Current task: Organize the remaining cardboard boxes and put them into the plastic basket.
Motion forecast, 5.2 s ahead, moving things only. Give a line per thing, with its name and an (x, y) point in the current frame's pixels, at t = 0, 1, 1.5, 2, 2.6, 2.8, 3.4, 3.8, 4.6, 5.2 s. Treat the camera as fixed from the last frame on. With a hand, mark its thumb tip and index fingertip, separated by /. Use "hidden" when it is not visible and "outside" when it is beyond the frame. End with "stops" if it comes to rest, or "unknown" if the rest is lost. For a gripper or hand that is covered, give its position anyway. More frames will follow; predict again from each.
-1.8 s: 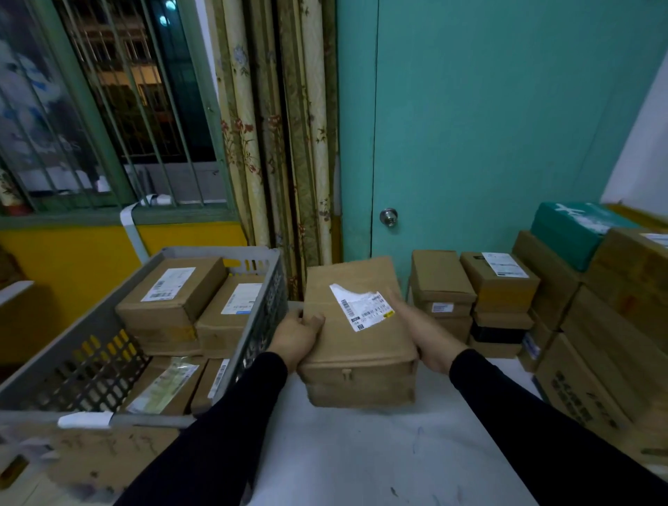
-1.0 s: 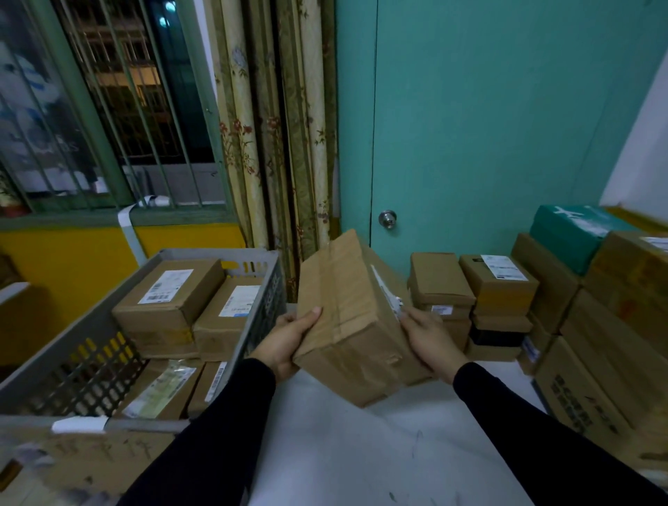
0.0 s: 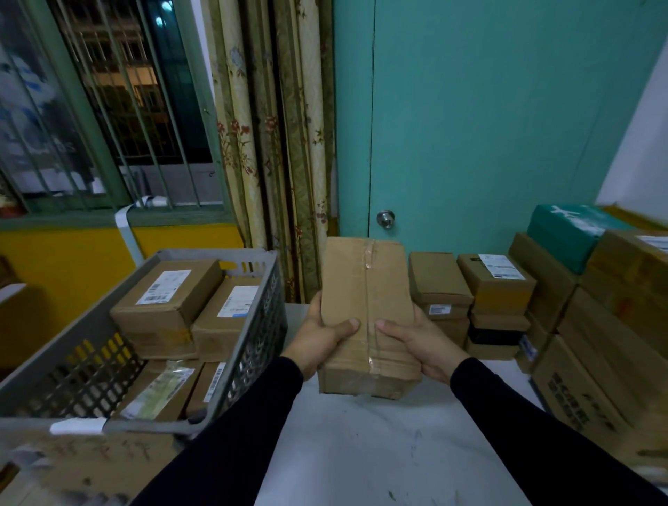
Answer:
large cardboard box with torn label: (367, 316) (359, 302) (315, 277) (186, 276) (130, 315) (135, 323) (149, 351) (159, 370) (173, 358) (173, 358)
left hand: (357, 322)/(330, 288) (310, 296)/(313, 291) (255, 266)/(252, 263) (135, 263)/(163, 268) (39, 294)/(15, 324) (39, 305)/(6, 330) (71, 351)/(42, 365) (92, 367)/(86, 379) (156, 284)/(154, 290) (353, 268)/(349, 274)
right hand: (374, 326)/(383, 304) (391, 290)/(409, 287) (366, 277)/(359, 276) (248, 261)/(240, 250) (213, 256)/(200, 257) (220, 264)/(206, 264) (212, 280)/(220, 295) (216, 286)/(212, 307) (250, 256)/(249, 264) (440, 296)/(436, 305)

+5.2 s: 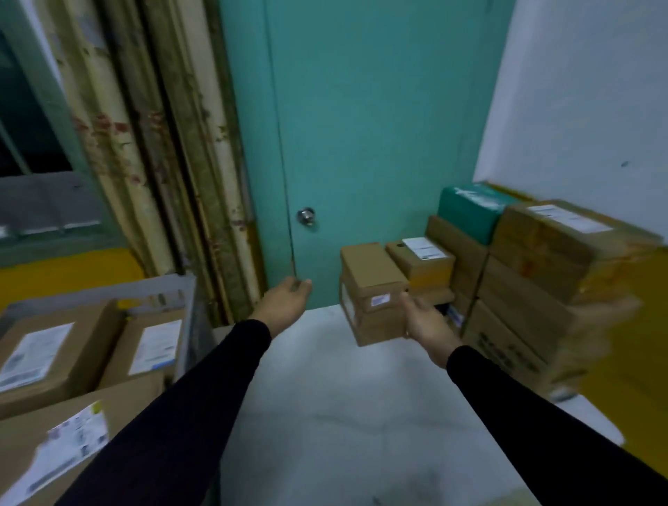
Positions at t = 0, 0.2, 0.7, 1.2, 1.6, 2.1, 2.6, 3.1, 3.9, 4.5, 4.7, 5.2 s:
flat cardboard mailer box: (373, 268) (373, 268) (373, 268) (374, 270) (355, 268) (326, 310) (328, 320) (330, 308) (333, 306) (330, 311) (332, 311) (337, 311)
left hand: (308, 278)/(301, 284) (349, 274)/(339, 282) (367, 273)/(357, 284) (361, 276)/(355, 278) (328, 265)/(330, 261) (317, 302)/(312, 305) (319, 313)/(312, 313) (325, 329)/(305, 315) (339, 318)/(313, 307) (309, 320)/(305, 299) (336, 318)/(311, 294) (335, 303)/(320, 300)
right hand: (400, 289)/(394, 298) (434, 284)/(429, 295) (424, 269)/(416, 284) (406, 270)/(406, 278) (376, 253)/(371, 252) (338, 301)/(342, 298) (340, 311)/(342, 306) (346, 320)/(348, 300) (346, 321)/(353, 296) (358, 290)/(354, 291) (356, 288)/(352, 292) (348, 302)/(351, 294)

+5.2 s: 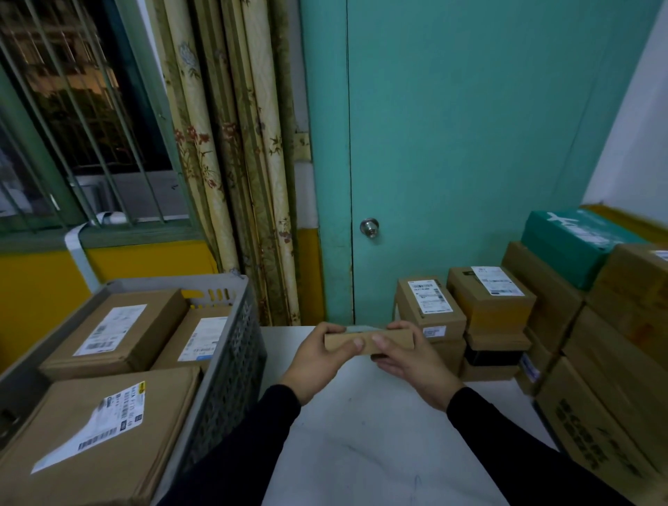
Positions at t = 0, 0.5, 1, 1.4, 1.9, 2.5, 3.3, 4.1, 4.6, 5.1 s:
flat cardboard mailer box: (367, 341) (367, 340) (362, 330) (363, 331) (365, 330) (355, 353) (370, 354) (372, 362) (375, 351) (368, 335)
left hand: (360, 336)/(346, 328) (365, 343)/(347, 327) (347, 359)/(316, 321) (352, 333)/(330, 321) (354, 331)/(330, 317) (346, 313)/(337, 313) (396, 366)/(343, 310) (385, 358)/(368, 330) (390, 348)/(366, 324) (343, 324)/(345, 330)
right hand: (373, 338)/(383, 328) (375, 342)/(383, 326) (381, 344)/(392, 326) (370, 336)/(374, 320) (373, 334)/(377, 320) (373, 313)/(371, 302) (382, 311)/(389, 307) (368, 324)/(364, 313) (376, 311)/(365, 311) (392, 306)/(390, 297)

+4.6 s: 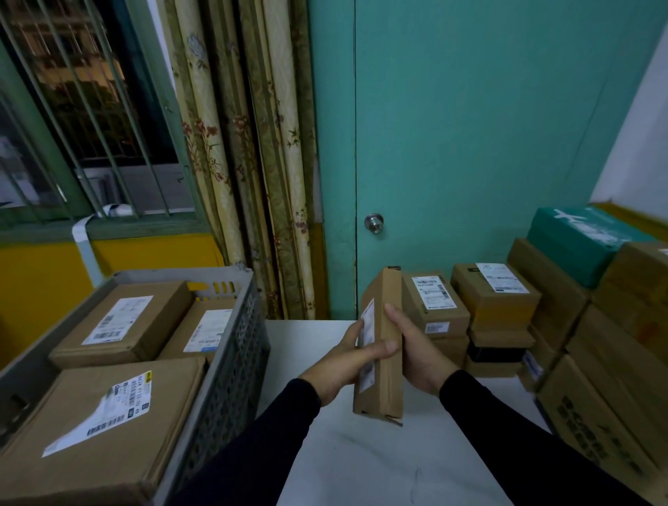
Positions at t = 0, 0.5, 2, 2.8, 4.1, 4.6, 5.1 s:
flat cardboard mailer box: (379, 344) (372, 329) (330, 316) (170, 335) (205, 313) (202, 324) (202, 324)
left hand: (394, 341)/(370, 318) (347, 317)/(349, 323) (315, 288)/(332, 298) (118, 338)/(116, 333) (162, 318)/(167, 320) (183, 311)/(187, 304) (293, 272)/(290, 269)
right hand: (380, 304)/(369, 304) (396, 300)/(395, 291) (336, 308)/(333, 310) (198, 317)/(187, 312) (206, 326)/(227, 299) (221, 317)/(231, 296) (330, 306)/(347, 296)

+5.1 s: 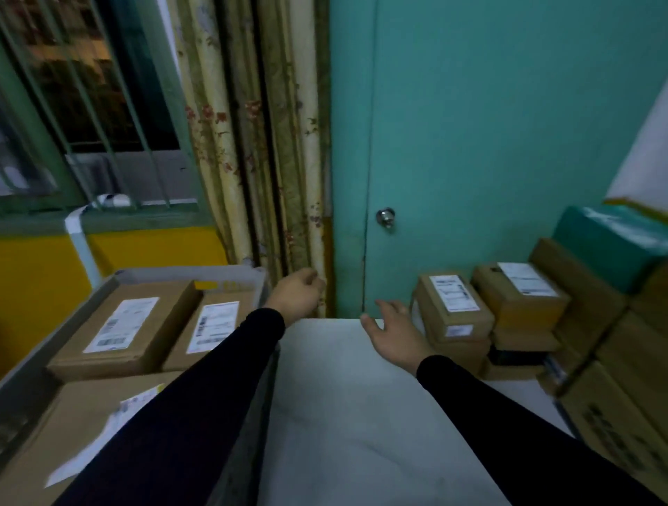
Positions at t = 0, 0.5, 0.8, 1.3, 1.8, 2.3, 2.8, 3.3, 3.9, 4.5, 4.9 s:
small cardboard box with two labels: (454, 305) (454, 305) (456, 307) (455, 313) (431, 321) (387, 350) (391, 371) (401, 356) (399, 355) (392, 374) (397, 385)
left hand: (324, 275)/(317, 271) (434, 311)/(421, 314) (455, 310)/(439, 311) (447, 307)/(443, 314) (415, 292)/(429, 306) (392, 344)/(377, 332) (396, 374)/(376, 352) (401, 376)/(377, 350) (404, 363)/(376, 339) (389, 333)/(366, 327) (391, 345)/(371, 332)
right hand: (363, 313)/(378, 300) (485, 323)/(484, 319) (487, 315)/(485, 319) (487, 315)/(488, 319) (445, 302)/(452, 291) (397, 344)/(402, 330) (402, 372)/(411, 353) (424, 370)/(423, 335) (413, 370)/(422, 333) (408, 367)/(414, 333) (407, 349)/(415, 326)

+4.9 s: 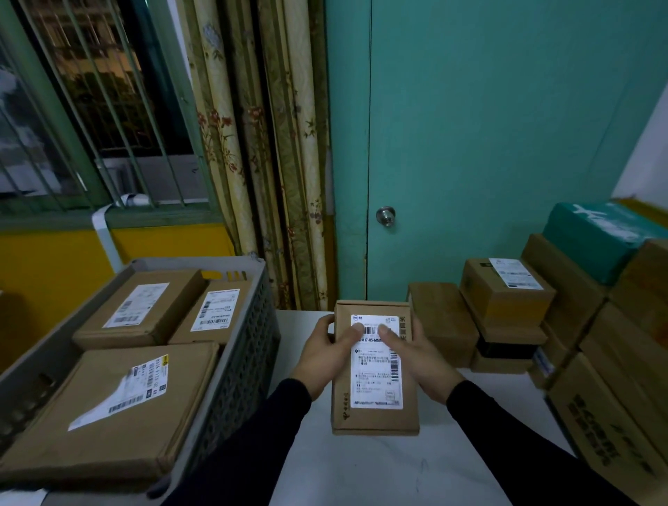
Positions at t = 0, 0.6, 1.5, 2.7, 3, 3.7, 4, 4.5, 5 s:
small cardboard box with two labels: (375, 366) (369, 341) (370, 355) (371, 335) (371, 337) (373, 335) (379, 338) (377, 341) (372, 330)
left hand: (361, 323)/(347, 314) (372, 343)/(347, 323) (368, 345)/(353, 328) (366, 333)/(345, 316) (364, 332)/(345, 316) (375, 324)/(357, 313) (384, 344)/(363, 316) (380, 341)/(361, 316) (368, 358)/(361, 298)
right hand: (376, 328)/(386, 308) (388, 318)/(395, 310) (370, 344)/(384, 331) (374, 338)/(383, 316) (373, 340)/(382, 315) (377, 314)/(377, 307) (377, 321)/(370, 314) (375, 328)/(372, 315) (427, 292)/(386, 297)

